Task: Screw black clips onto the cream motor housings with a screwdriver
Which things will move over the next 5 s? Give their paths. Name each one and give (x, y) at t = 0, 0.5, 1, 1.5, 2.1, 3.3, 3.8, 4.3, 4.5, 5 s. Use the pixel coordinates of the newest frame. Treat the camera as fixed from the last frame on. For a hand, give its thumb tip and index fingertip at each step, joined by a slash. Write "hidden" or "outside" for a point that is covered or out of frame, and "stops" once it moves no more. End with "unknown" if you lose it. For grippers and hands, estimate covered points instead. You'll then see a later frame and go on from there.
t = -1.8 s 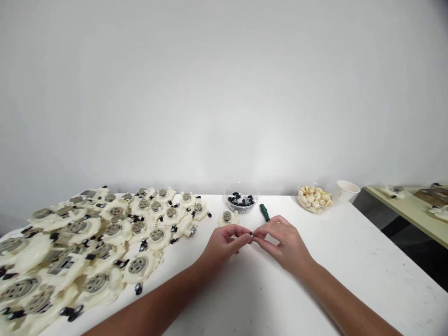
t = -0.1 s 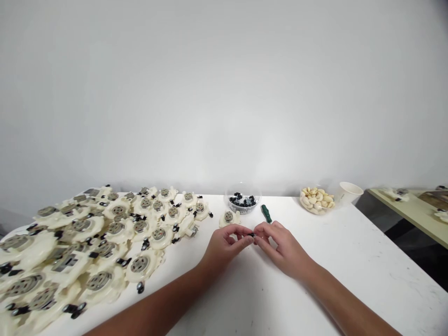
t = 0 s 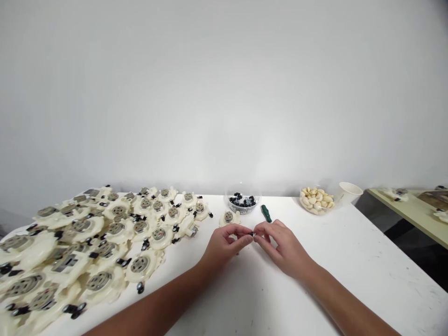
small black clip: (253, 234) (251, 236) (250, 240) (252, 244) (250, 241) (253, 238) (254, 241) (253, 240) (251, 234) (254, 229)
left hand: (253, 237)/(251, 236) (249, 231)/(252, 251) (250, 235)/(247, 251) (250, 241)/(248, 249) (247, 233)/(247, 256) (251, 241)/(249, 248) (252, 243)/(250, 250) (251, 241)/(251, 252) (250, 237)/(246, 247) (250, 239)/(243, 232)
right hand: (258, 237)/(257, 241) (259, 237)/(254, 237) (258, 242)/(256, 246) (257, 246)/(260, 256) (258, 244)/(259, 250) (255, 236)/(260, 247) (257, 234)/(263, 254) (266, 223)/(267, 231) (255, 237)/(253, 235) (257, 228)/(256, 231)

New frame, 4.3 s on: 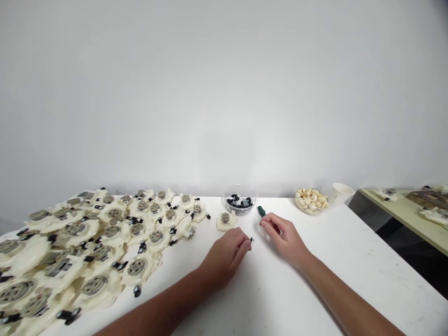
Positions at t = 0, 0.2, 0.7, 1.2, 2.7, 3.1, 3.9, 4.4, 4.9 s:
small black clip: (251, 240) (248, 235) (251, 230) (255, 236) (255, 233) stops
cream motor housing: (226, 220) (226, 220) (226, 220) (230, 225) (240, 238) (239, 240) (240, 238) (243, 236) (246, 240)
left hand: (248, 241)/(249, 252) (247, 237)/(244, 247) (247, 239)/(240, 233) (233, 238)/(236, 222) (234, 229)/(238, 228) (231, 228)/(240, 226) (242, 250)/(239, 229) (234, 228)/(230, 239) (237, 235)/(241, 224)
right hand: (263, 224)/(264, 231) (252, 237)/(251, 236) (254, 228)/(253, 231) (256, 230)/(260, 234) (254, 227)/(256, 233) (257, 223)/(258, 232) (258, 222)/(259, 232) (257, 222)/(259, 234) (256, 225)/(256, 235)

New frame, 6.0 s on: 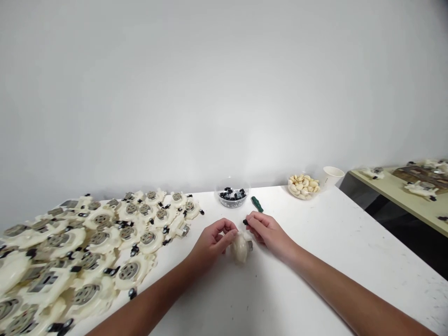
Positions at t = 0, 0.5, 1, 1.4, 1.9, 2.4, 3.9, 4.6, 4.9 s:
small black clip: (246, 222) (241, 233) (243, 233) (243, 235) (240, 230) (237, 233) (227, 221) (225, 218) (224, 217)
cream motor housing: (240, 246) (246, 252) (246, 253) (244, 255) (237, 247) (235, 251) (231, 236) (230, 233) (229, 231)
left hand: (237, 231)/(235, 236) (242, 240)/(236, 242) (241, 241)/(236, 243) (240, 240)/(237, 243) (236, 234)/(237, 234) (236, 235)/(234, 238) (229, 224)/(227, 227) (228, 220)/(227, 224) (227, 219)/(226, 223)
right hand: (247, 216)/(252, 231) (242, 227)/(255, 241) (245, 227)/(254, 242) (246, 232)/(257, 246) (244, 234)/(248, 244) (241, 237)/(246, 247) (259, 206)/(263, 203) (254, 216)/(254, 214) (255, 211)/(253, 213)

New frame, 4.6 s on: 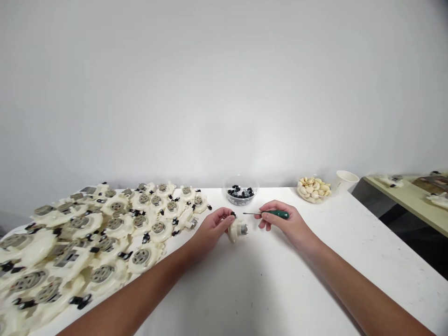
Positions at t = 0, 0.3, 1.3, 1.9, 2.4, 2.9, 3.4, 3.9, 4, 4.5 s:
green-handled screwdriver: (272, 214) (268, 213) (261, 217) (260, 217) (259, 218) (266, 222) (265, 221) (265, 221) (264, 221) (259, 219)
right hand: (263, 214)/(262, 213) (263, 210)/(260, 211) (260, 222)/(255, 217) (259, 221)/(255, 217) (261, 224)/(253, 219) (259, 224)/(260, 226) (259, 221)/(264, 230) (258, 222)/(263, 226) (259, 222)/(264, 226) (260, 223)/(257, 221)

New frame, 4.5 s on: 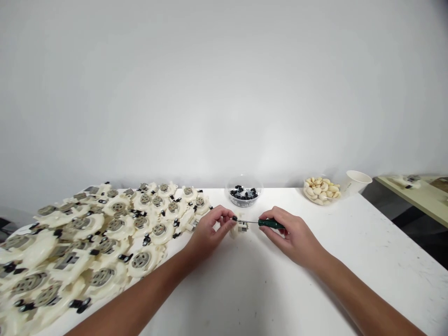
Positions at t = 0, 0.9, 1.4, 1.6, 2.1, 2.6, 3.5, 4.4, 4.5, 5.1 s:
small black clip: (234, 218) (242, 226) (248, 236) (249, 233) (247, 227) (247, 229) (233, 216) (235, 217) stops
cream motor housing: (239, 227) (244, 235) (250, 244) (250, 243) (249, 245) (250, 247) (238, 230) (239, 234) stops
green-handled screwdriver: (264, 223) (265, 223) (263, 233) (263, 232) (260, 226) (258, 226) (263, 222) (264, 224) stops
left hand: (234, 220)/(233, 220) (240, 228)/(237, 229) (247, 239)/(245, 236) (247, 238)/(246, 235) (247, 231)/(248, 233) (248, 231)/(249, 233) (234, 218)/(233, 221) (237, 220)/(237, 222) stops
right hand: (265, 227)/(261, 225) (258, 231)/(256, 223) (254, 238)/(251, 236) (254, 236)/(252, 234) (252, 231)/(252, 230) (251, 230)/(256, 234) (264, 226)/(258, 220) (263, 230)/(259, 224) (262, 232)/(260, 228) (264, 231)/(263, 229)

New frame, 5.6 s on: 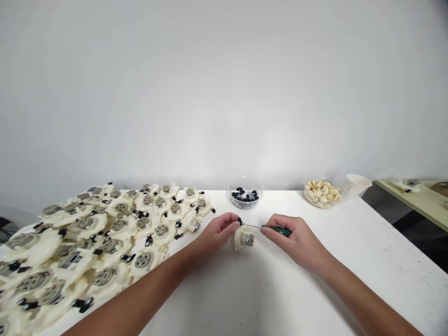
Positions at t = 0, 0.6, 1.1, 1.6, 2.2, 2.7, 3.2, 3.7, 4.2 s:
small black clip: (239, 220) (238, 218) (237, 218) (239, 217) (235, 215) (233, 213) (235, 216) (236, 220) (235, 223)
cream motor housing: (243, 239) (241, 234) (239, 234) (239, 233) (233, 230) (235, 227) (235, 230) (236, 235) (233, 239)
left hand: (242, 223)/(241, 227) (239, 220)/(240, 224) (238, 220)/(236, 222) (246, 237)/(239, 216) (244, 233)/(244, 225) (244, 230)/(244, 223) (246, 230)/(243, 227) (246, 237)/(244, 235) (240, 239)/(242, 240)
right hand: (263, 228)/(273, 240) (261, 224)/(267, 235) (262, 227)/(264, 235) (261, 227)/(266, 236) (264, 232)/(261, 229) (264, 230)/(260, 225) (265, 229)/(259, 223) (264, 233)/(260, 231) (261, 236)/(264, 241)

